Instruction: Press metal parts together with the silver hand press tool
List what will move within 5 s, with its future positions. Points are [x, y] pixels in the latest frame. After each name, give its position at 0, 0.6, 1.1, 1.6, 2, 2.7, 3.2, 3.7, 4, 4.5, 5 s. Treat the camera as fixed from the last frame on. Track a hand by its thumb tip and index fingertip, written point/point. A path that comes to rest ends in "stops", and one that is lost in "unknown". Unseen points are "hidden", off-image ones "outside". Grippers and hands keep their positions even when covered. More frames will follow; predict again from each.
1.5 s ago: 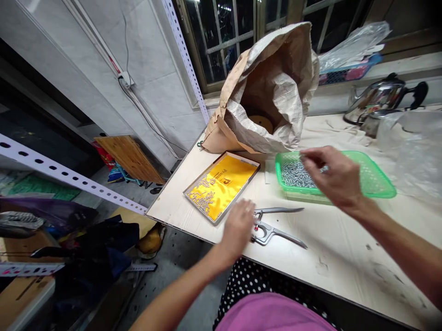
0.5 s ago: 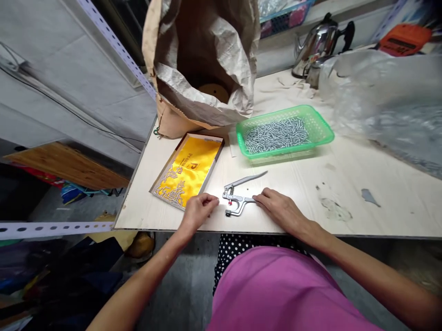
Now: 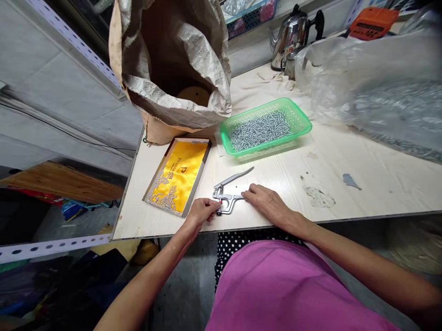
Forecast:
silver hand press tool: [230, 195] [231, 197] [234, 202] [237, 205] [239, 205] [242, 199] [238, 196] [231, 191] [227, 199] [232, 196] [225, 200]
left hand: [224, 202]/[218, 209] [229, 208]/[222, 215] [234, 218]/[227, 224] [235, 218]/[228, 224] [236, 218]/[228, 224] [244, 211]/[240, 188] [241, 196]/[236, 191] [248, 203]/[243, 185] [268, 216]/[261, 198] [265, 219]/[263, 204] [258, 220]/[255, 204]
right hand: [250, 198]/[245, 199] [251, 197]/[250, 200] [236, 178]/[238, 180] [245, 181]/[248, 186] [250, 204]/[252, 191] [250, 208]/[246, 191] [244, 191]/[247, 187] [243, 183]/[245, 179] [240, 169]/[241, 170] [221, 214]/[225, 216] [212, 174]/[212, 176]

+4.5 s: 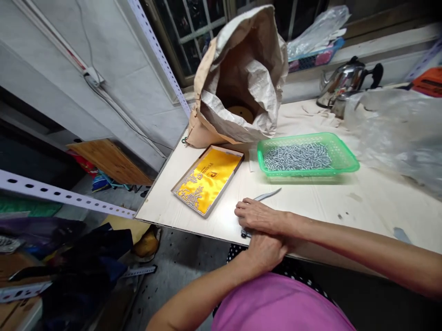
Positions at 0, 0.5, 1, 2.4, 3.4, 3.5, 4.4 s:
silver hand press tool: [258, 210] [251, 211] [255, 214] [261, 213] [260, 216] [261, 217] [260, 221]
left hand: [290, 245]/[290, 228] [285, 242]/[284, 224] [198, 171]/[197, 176] [246, 208]/[240, 209] [251, 225]/[243, 230] [252, 227]/[243, 233] [249, 228]/[242, 234]
right hand: [243, 224]/[247, 227] [251, 181]/[249, 184] [275, 199]/[266, 193] [275, 222]/[272, 223] [275, 223]/[272, 223] [272, 225]/[269, 216] [271, 228]/[272, 212]

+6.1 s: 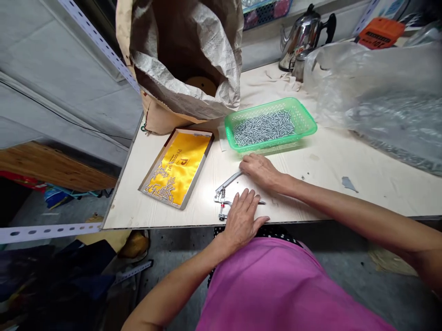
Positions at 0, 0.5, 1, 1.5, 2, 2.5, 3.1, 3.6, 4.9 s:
silver hand press tool: [229, 196] [227, 191] [236, 191] [243, 197] [246, 196] [249, 198] [248, 198] [247, 196] [237, 191]
left hand: [268, 217]/[262, 197] [195, 209]/[200, 203] [164, 183]/[166, 186] [213, 195]/[211, 198] [244, 209]/[238, 214] [243, 209]/[237, 215] [244, 212]/[238, 218] [240, 209]/[234, 218] [265, 209]/[264, 193]
right hand: [241, 172]/[241, 174] [212, 212]/[216, 213] [216, 209]/[218, 212] [250, 158]/[251, 163] [269, 197]/[265, 202] [272, 200]/[267, 205] [265, 204]/[251, 171] [262, 199]/[260, 181] [254, 178]/[254, 176]

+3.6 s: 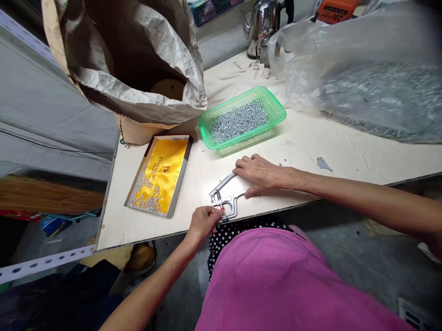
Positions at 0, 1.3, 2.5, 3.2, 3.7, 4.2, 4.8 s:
silver hand press tool: [229, 195] [218, 193] [214, 204] [222, 199] stops
left hand: [224, 209]/[219, 219] [247, 205]/[244, 190] [155, 191]/[157, 194] [208, 206]/[206, 209] [222, 210]/[214, 217] [224, 214]/[215, 221] [224, 215]/[214, 221]
right hand: [244, 196]/[240, 178] [234, 176]/[234, 174] [210, 144]/[210, 147] [238, 200]/[239, 201] [238, 200]/[240, 201] [238, 205]/[232, 190] [239, 203]/[231, 181]

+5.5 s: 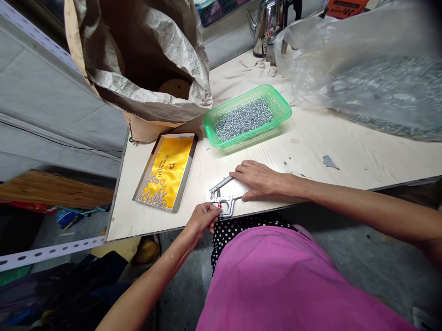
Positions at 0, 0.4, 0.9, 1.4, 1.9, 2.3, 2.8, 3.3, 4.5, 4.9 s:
silver hand press tool: [227, 195] [227, 195] [239, 188] [235, 191] [222, 192] [219, 200] [215, 195] [214, 204] [222, 197] [223, 196]
left hand: [226, 208]/[218, 213] [224, 205]/[220, 200] [243, 197]/[239, 178] [239, 190]/[236, 188] [257, 209]/[248, 187] [266, 218]/[255, 196] [219, 236]/[222, 232] [160, 185]/[163, 187] [217, 209]/[215, 214] [219, 209]/[215, 217]
right hand: [242, 198]/[235, 180] [241, 197]/[231, 181] [251, 194]/[247, 182] [242, 183]/[245, 184] [240, 174]/[237, 168] [220, 189]/[219, 188] [206, 214]/[207, 214] [224, 138]/[220, 129] [235, 198]/[236, 198] [236, 198]/[237, 198]

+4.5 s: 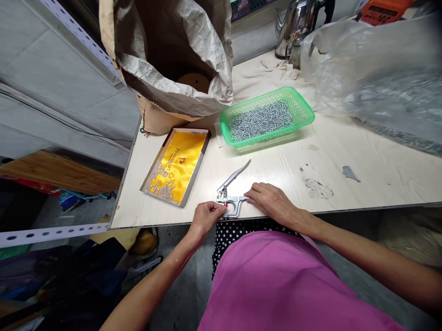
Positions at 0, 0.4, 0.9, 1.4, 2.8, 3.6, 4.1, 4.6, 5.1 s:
silver hand press tool: [235, 196] [235, 196] [235, 194] [236, 194] [243, 185] [226, 198] [221, 200] [221, 200] [229, 195]
left hand: [228, 208]/[225, 213] [230, 208]/[224, 216] [230, 208]/[224, 216] [229, 208]/[224, 215] [247, 192]/[242, 178] [272, 228]/[267, 213] [166, 187]/[170, 184] [169, 185]/[172, 187] [222, 203]/[219, 206]
right hand: [247, 198]/[247, 198] [247, 199]/[248, 199] [253, 203]/[241, 171] [252, 197]/[242, 171] [251, 188]/[248, 179] [221, 202]/[222, 201] [214, 175]/[210, 177] [241, 186]/[237, 186] [245, 199]/[242, 198]

